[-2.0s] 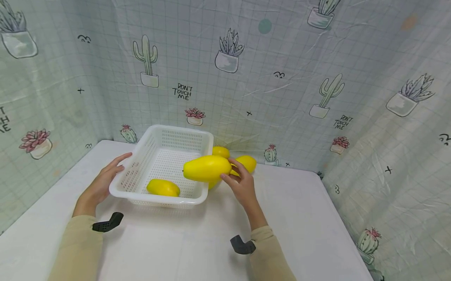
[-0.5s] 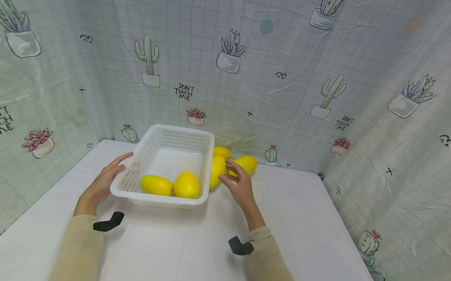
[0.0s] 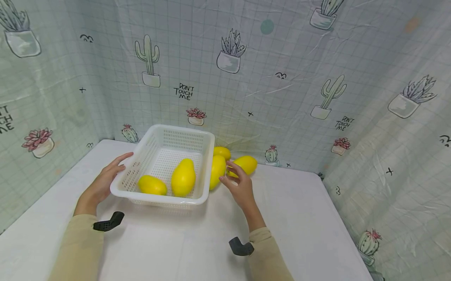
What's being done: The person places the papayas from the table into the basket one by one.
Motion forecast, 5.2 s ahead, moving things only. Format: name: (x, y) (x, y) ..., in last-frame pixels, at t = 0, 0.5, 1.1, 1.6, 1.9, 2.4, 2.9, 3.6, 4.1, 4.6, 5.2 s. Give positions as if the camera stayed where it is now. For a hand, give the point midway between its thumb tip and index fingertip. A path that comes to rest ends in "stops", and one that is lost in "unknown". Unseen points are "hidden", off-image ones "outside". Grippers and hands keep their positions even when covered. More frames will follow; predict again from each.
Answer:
right hand: (222, 169) (222, 171) (224, 172) (228, 173) (231, 172) (234, 173) (237, 172) (240, 170) stops

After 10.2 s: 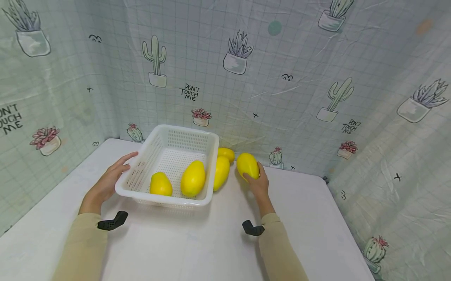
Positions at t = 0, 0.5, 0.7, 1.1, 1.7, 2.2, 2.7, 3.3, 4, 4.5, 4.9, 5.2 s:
yellow papaya with green tip: (247, 166) (246, 162) (245, 160) (243, 158) (239, 155) (235, 154) (232, 152) (228, 150) (223, 150) (219, 153) stops
right hand: (250, 168) (248, 164) (247, 163) (244, 161) (241, 158) (237, 157) (234, 156) (231, 154) (226, 154) stops

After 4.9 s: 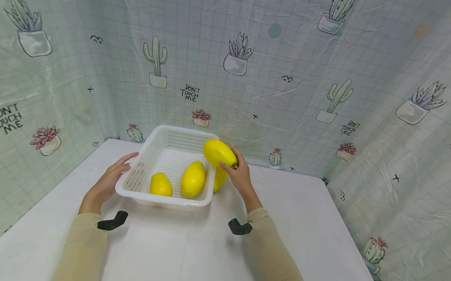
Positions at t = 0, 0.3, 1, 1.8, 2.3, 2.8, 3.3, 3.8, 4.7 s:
yellow papaya with green tip: (220, 154) (220, 153) (217, 153) (186, 151) stops
right hand: (224, 154) (224, 154) (225, 154) (222, 156) (223, 157) (224, 160) (224, 161) (223, 164) (221, 168)

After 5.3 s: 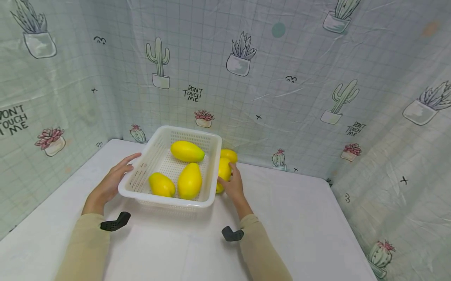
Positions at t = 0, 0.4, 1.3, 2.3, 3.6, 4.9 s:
right hand: (222, 170) (220, 170) (224, 172) (226, 171) (230, 169) (234, 166)

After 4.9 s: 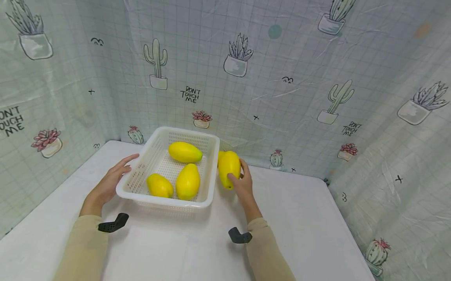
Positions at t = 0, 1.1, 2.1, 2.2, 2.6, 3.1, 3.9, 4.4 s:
large yellow papaya: (229, 169) (229, 166) (227, 163) (226, 163) (225, 162) (223, 161) (220, 159) (219, 158)
right hand: (232, 166) (232, 163) (229, 160) (229, 159) (228, 159) (227, 159) (225, 159) (223, 157)

